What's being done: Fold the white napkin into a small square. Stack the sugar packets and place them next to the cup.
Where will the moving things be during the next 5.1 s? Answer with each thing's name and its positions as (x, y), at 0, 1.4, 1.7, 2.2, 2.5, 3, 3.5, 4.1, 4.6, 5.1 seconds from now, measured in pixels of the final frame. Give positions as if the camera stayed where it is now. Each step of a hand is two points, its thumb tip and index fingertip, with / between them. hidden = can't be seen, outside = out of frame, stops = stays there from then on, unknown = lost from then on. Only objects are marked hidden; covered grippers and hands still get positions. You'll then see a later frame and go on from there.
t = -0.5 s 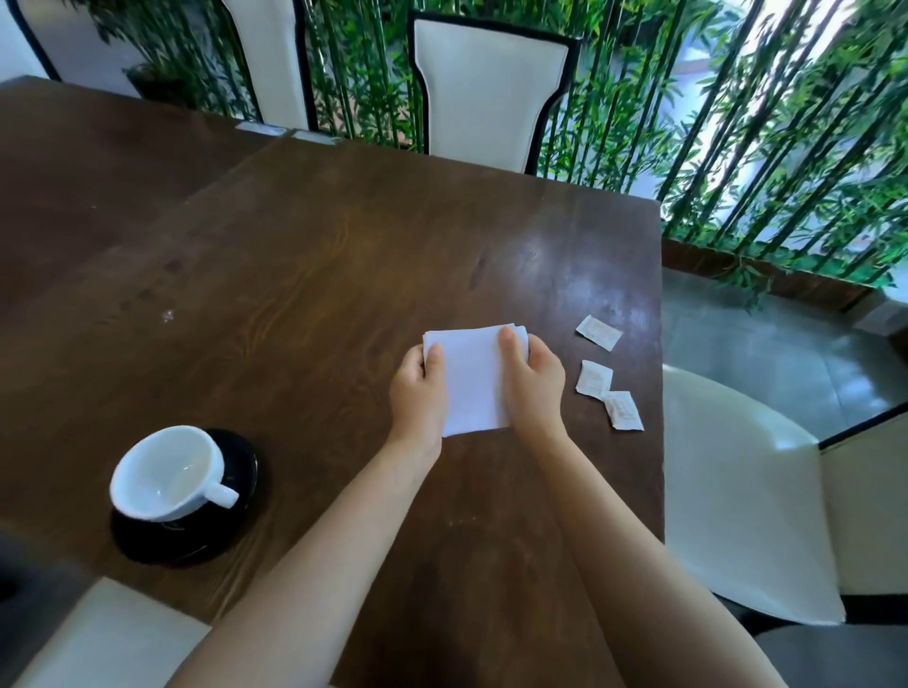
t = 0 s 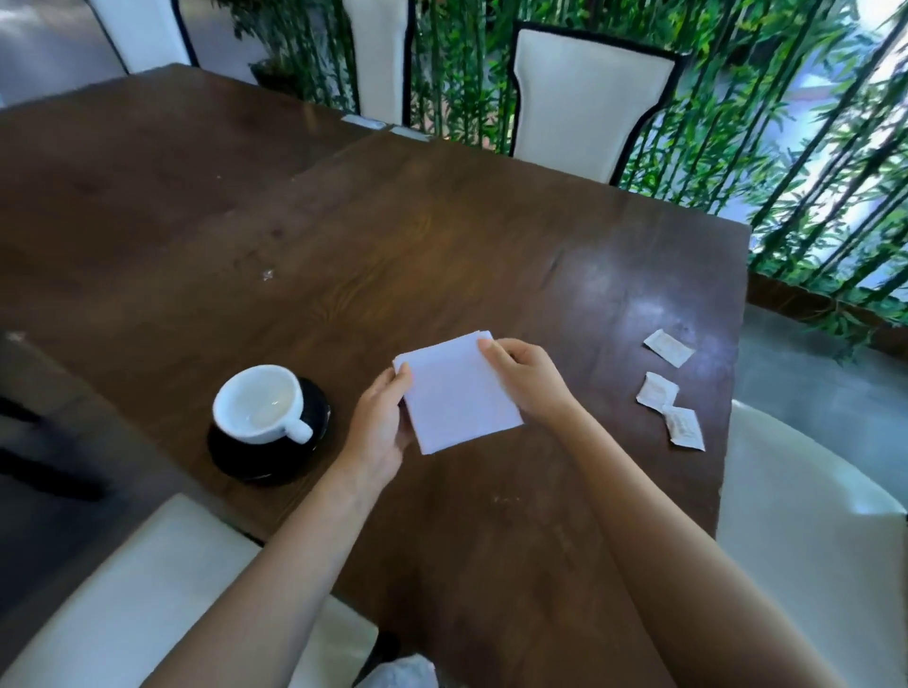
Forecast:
folded white napkin: (457, 393) (407, 514) (413, 496) stops
sugar packet: (684, 428) (684, 428) (684, 428) (684, 428) (684, 428) (676, 433) (674, 409) (652, 398) (669, 375) (678, 357)
sugar packet: (657, 393) (657, 393) (657, 393) (657, 393) (657, 393) (657, 393) (657, 393) (650, 395) (667, 374) (676, 358)
left hand: (417, 360)/(426, 359) (362, 523)/(353, 512) (368, 485)/(363, 467) (579, 405)/(580, 402) (653, 423)/(653, 415) (668, 411)/(659, 397) (670, 382)/(673, 376) (654, 375)/(642, 361) (670, 382)/(659, 348) (676, 362)/(688, 342)
right hand: (482, 338)/(494, 376) (431, 472)/(420, 457) (463, 467)/(453, 454) (664, 441)/(654, 435) (711, 438)/(710, 426) (675, 427)/(682, 415) (685, 392)/(681, 393) (667, 387)/(665, 387) (674, 373)/(681, 373) (696, 361)/(699, 348)

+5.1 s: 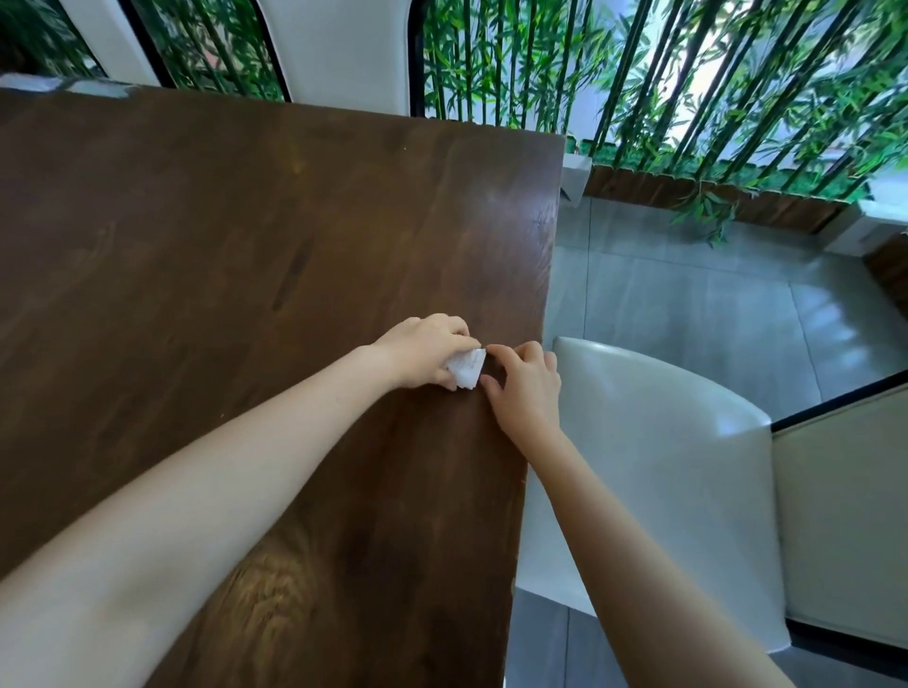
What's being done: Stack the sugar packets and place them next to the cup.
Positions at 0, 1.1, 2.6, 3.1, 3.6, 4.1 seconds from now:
sugar packet: (465, 367) (351, 460) outside outside outside outside
sugar packet: (465, 367) (352, 458) outside outside outside outside
sugar packet: (465, 367) (350, 460) outside outside outside outside
left hand: (459, 380)/(476, 341) (355, 434)/(391, 444) outside outside outside outside
right hand: (486, 369)/(492, 345) (374, 420)/(367, 418) outside outside outside outside

